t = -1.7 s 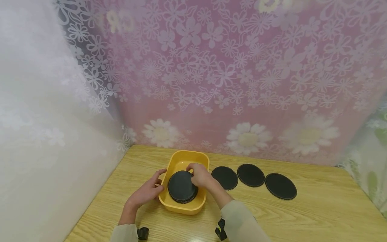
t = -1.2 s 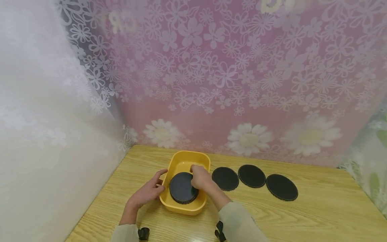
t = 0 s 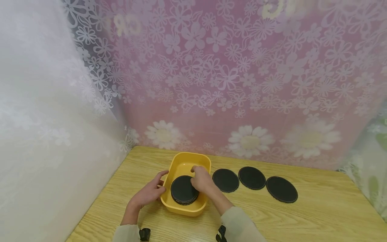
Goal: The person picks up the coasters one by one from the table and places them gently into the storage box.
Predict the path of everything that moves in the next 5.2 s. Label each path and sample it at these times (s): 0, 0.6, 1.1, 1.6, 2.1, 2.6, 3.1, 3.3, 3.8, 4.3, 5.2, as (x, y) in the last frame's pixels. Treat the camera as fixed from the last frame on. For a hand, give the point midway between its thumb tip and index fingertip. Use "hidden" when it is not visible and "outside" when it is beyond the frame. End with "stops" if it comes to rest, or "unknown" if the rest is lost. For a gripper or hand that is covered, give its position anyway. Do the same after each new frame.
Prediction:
right hand: (195, 175) (211, 166) (236, 168) (273, 175) (296, 185) (299, 190) (298, 189) (295, 187) (295, 192) (290, 189) (293, 187)

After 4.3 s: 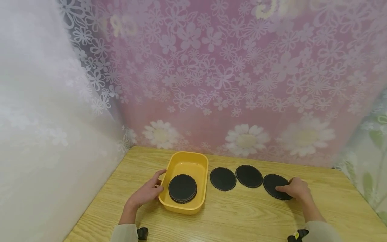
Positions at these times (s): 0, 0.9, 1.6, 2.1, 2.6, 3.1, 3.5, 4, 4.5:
round black coaster: (278, 187) (280, 188) (282, 191) (281, 194) (267, 189) (252, 183) (239, 181) (220, 181) (198, 182)
right hand: (286, 186) (289, 185) (297, 188) (296, 191) unknown

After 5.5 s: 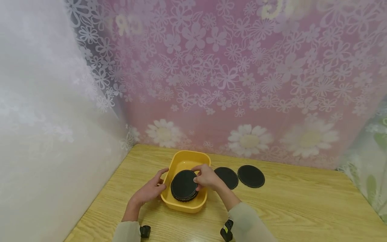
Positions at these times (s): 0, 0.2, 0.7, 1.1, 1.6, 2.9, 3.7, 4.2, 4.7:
right hand: (196, 174) (197, 174) (197, 175) (197, 175) (198, 177) (201, 178) (232, 171) stops

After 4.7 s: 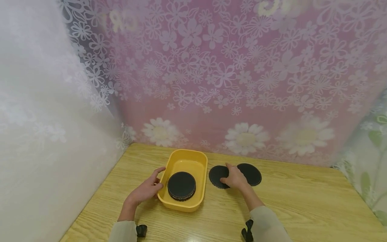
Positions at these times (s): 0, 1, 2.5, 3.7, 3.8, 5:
round black coaster: (222, 177) (225, 177) (231, 176) (202, 177) (199, 177) (181, 183)
right hand: (227, 171) (231, 171) (247, 172) (217, 171) (214, 171) (195, 173)

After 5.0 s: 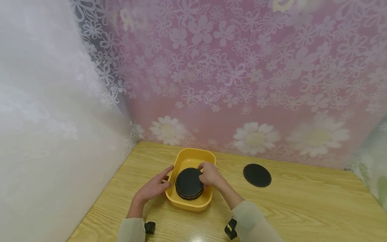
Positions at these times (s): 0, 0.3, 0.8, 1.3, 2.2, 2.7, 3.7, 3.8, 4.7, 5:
right hand: (203, 173) (203, 174) (204, 178) (204, 177) (205, 173) (221, 168) (259, 167) (259, 168) (263, 170) (264, 171)

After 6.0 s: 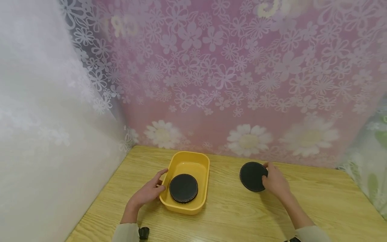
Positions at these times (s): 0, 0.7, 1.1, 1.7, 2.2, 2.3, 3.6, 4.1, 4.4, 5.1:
round black coaster: (254, 177) (249, 178) (239, 178) (221, 178) (201, 176) (196, 176) (182, 185) stops
right hand: (266, 171) (261, 173) (254, 172) (236, 172) (215, 168) (209, 168) (193, 173) (194, 176) stops

